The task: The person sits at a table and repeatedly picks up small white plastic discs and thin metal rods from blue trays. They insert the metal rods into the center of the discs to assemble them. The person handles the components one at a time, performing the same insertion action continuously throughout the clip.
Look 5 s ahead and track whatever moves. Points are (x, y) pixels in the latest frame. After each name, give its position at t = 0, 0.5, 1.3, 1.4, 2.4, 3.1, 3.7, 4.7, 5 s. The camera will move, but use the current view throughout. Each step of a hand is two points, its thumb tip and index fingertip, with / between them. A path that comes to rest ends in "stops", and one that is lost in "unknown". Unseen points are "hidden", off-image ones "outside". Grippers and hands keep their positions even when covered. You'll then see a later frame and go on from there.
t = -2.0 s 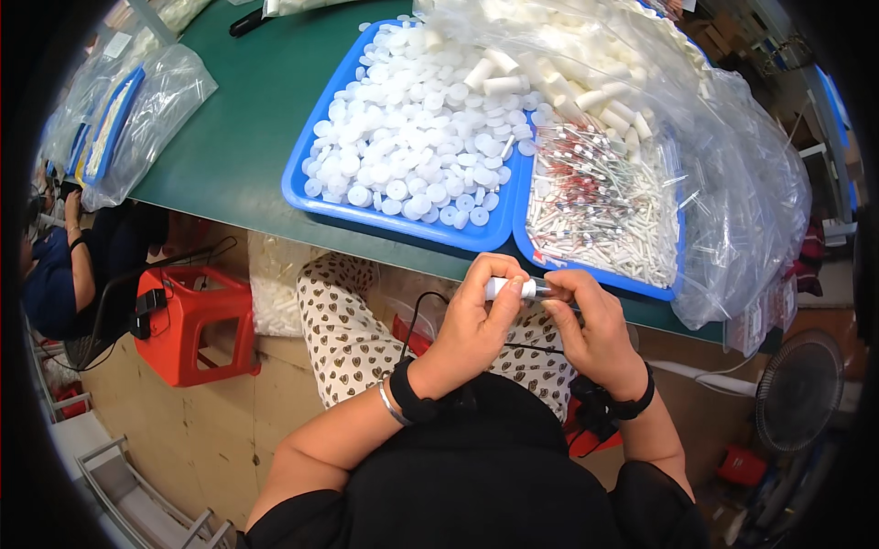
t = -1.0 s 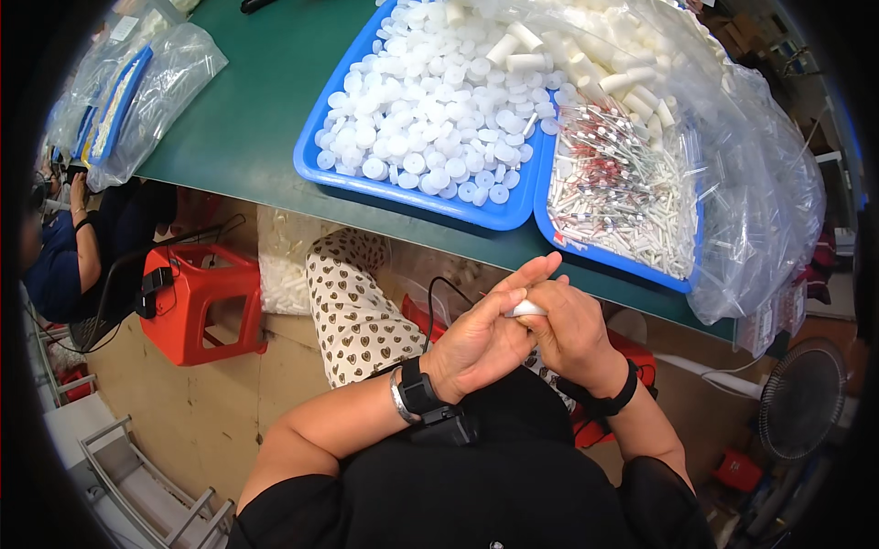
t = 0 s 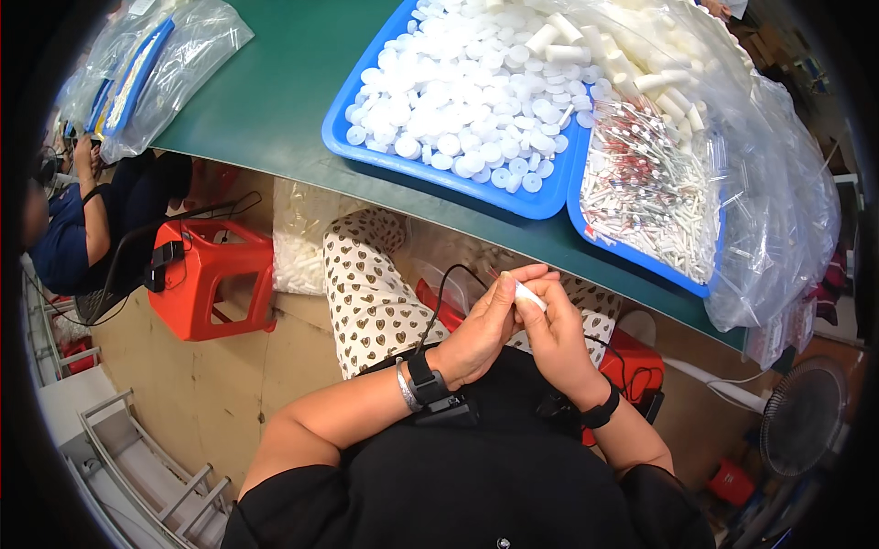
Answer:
white cylindrical plastic assembly: (529, 296) (504, 309) hidden hidden hidden hidden hidden hidden hidden
small white plastic disc: hidden hidden hidden hidden (549, 214) (562, 247) (570, 259) (540, 210) (542, 212)
thin metal rod with white tip: hidden hidden hidden hidden (591, 254) (587, 266) (579, 267) (565, 230) (567, 231)
left hand: (505, 271)/(544, 269) (494, 279)/(528, 290) (539, 186)/(546, 169) (542, 177)/(549, 161) (530, 206)/(555, 207) (555, 245)/(567, 238) (554, 257)/(574, 257) (525, 209)/(541, 193) (530, 213)/(544, 195)
right hand: (523, 301)/(520, 293) (509, 305)/(498, 306) (624, 221)/(625, 213) (622, 219)/(623, 210) (600, 266)/(607, 264) (596, 273)/(602, 274) (580, 272)/(585, 270) (606, 261)/(613, 256) (608, 260)/(614, 255)

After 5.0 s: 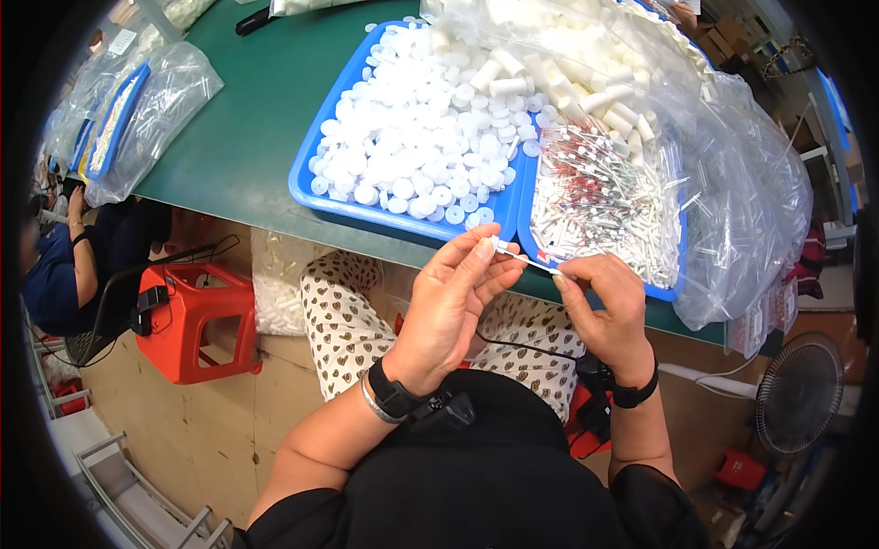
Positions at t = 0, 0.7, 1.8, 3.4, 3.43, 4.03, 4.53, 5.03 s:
small white plastic disc: (494, 243) (489, 245) (508, 275) (487, 285) (487, 286) (484, 301) (492, 307) (482, 323)
thin metal rod with white tip: (521, 258) (514, 260) (528, 297) (533, 302) (533, 302) hidden hidden hidden
white plastic tube: hidden hidden (536, 286) (517, 297) (517, 296) (506, 301) (504, 306) (493, 325)
left hand: (482, 245)/(497, 226) (475, 246)/(494, 230) (494, 271)/(516, 261) (506, 276)/(515, 286) (507, 275)/(516, 285) (515, 306)/(520, 285) (517, 307)/(537, 273) (480, 298)/(518, 286)
right hand: (563, 280)/(567, 275) (560, 122)/(561, 121) (539, 292)/(536, 281) (632, 265)/(640, 244) (615, 281)/(622, 258) (532, 317)/(535, 295) (505, 328)/(507, 302) (491, 331)/(495, 310)

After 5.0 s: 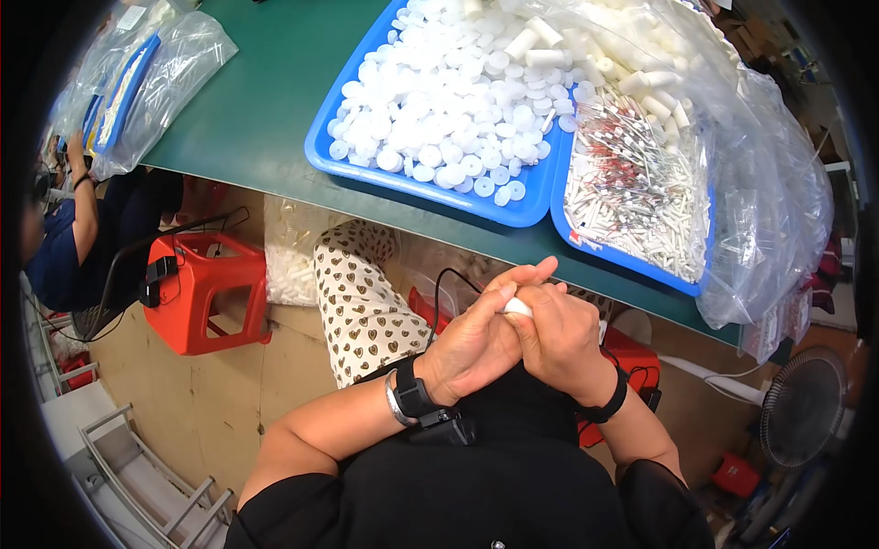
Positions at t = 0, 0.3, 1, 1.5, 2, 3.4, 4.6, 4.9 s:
small white plastic disc: (507, 305) (499, 288) (490, 303) hidden hidden hidden hidden hidden
white plastic tube: (518, 307) (515, 297) (496, 308) hidden hidden hidden hidden hidden
small white plastic disc: hidden hidden hidden hidden hidden (529, 257) (550, 271) (545, 273)
thin metal rod with white tip: hidden hidden hidden hidden hidden (594, 267) (560, 278) (554, 282)
left hand: (507, 278)/(546, 267) (484, 260)/(535, 258) (476, 281)/(516, 287) (466, 286)/(480, 292) (522, 183)/(534, 164) (505, 236)/(538, 243) (537, 268)/(557, 265) (528, 259)/(546, 260)
right hand: (514, 313)/(521, 291) (507, 306)/(513, 286) (489, 312)/(483, 305) (514, 302)/(519, 288) (616, 216)/(621, 216) (594, 272)/(589, 259) (566, 287)/(570, 277) (564, 283)/(568, 276)

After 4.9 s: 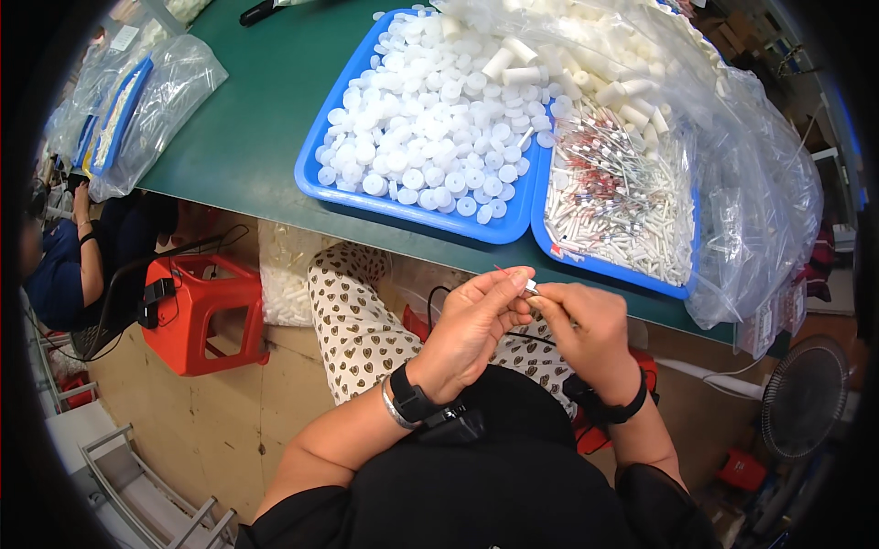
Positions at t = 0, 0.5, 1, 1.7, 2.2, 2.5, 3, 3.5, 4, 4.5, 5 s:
small white plastic disc: (529, 285) (516, 272) (507, 239) (525, 252) (513, 257) (528, 256) (542, 295) (536, 297) (511, 291) (501, 291) (486, 283)
thin metal rod with white tip: (538, 294) (544, 291) (536, 253) (550, 265) (530, 281) (547, 287) (544, 321) (553, 330) (541, 330) (547, 310) (536, 290)
white plastic tube: hidden hidden hidden hidden (659, 146) (640, 197) (557, 307) (541, 324) (529, 313) (530, 304) (519, 288)
left hand: (511, 273)/(530, 273) (500, 265)/(519, 256) (493, 235)/(510, 216) (515, 254)/(529, 229) (497, 247)/(522, 240) (513, 249)/(544, 236) (536, 292)/(548, 279) (526, 296)/(541, 288) (527, 303)/(533, 286) (522, 287)/(536, 295) (505, 270)/(520, 278)
right hand: (548, 294)/(552, 287) (560, 226)/(561, 223) (574, 275)/(578, 269) (586, 237)/(573, 244) (659, 152)/(666, 142) (649, 213)/(642, 194) (566, 294)/(544, 288) (553, 314)/(544, 307) (689, 257)/(685, 241) (632, 295)/(637, 252) (551, 312)/(556, 290)

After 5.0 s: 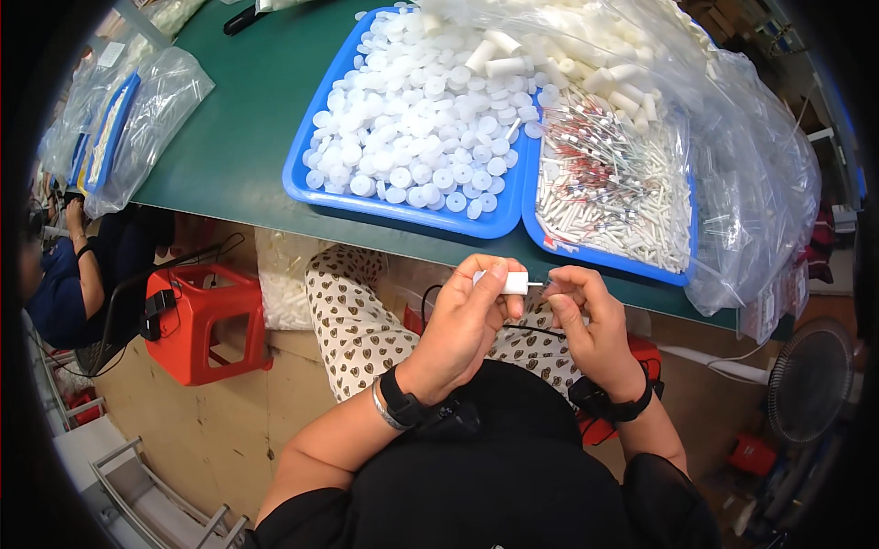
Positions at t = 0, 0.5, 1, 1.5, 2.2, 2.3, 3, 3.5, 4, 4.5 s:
small white plastic disc: (479, 279) (496, 306) (509, 299) (494, 314) (485, 311) (484, 310) (486, 305) (479, 304) (475, 300) hidden
white plastic tube: (512, 283) (518, 307) (529, 303) (509, 313) (503, 312) (503, 312) (495, 314) (493, 318) (487, 306) hidden
left hand: (498, 265)/(514, 272) (528, 312)/(531, 286) (515, 279)/(544, 253) (495, 290)/(525, 265) (486, 288)/(523, 270) (482, 285)/(521, 267) (470, 289)/(512, 281) (460, 277)/(503, 273) (467, 297)/(492, 304) (477, 252)/(479, 243)
right hand: (547, 305)/(551, 283) (537, 319)/(536, 297) (520, 312)/(523, 290) (504, 322)/(506, 299) (496, 323)/(502, 295) (496, 323)/(503, 292) (494, 318)/(485, 324) (505, 297)/(481, 329) (478, 311)/(488, 302) (612, 234)/(617, 227)

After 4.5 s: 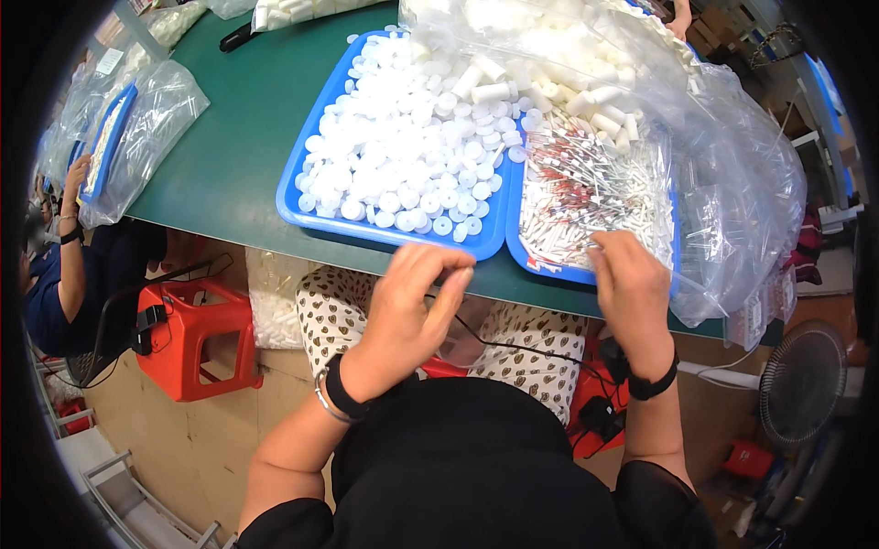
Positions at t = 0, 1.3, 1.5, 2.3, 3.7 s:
thin metal rod with white tip: hidden (585, 279) (576, 286) (566, 299) (530, 315)
left hand: (463, 274)/(465, 265) (502, 279)/(525, 283) (491, 274)/(525, 285) (495, 277)/(523, 291) (495, 282)/(512, 283)
right hand: (595, 253)/(599, 246) (571, 288)/(573, 270) (559, 295)/(564, 277) (552, 305)/(556, 292) (528, 327)/(534, 303)

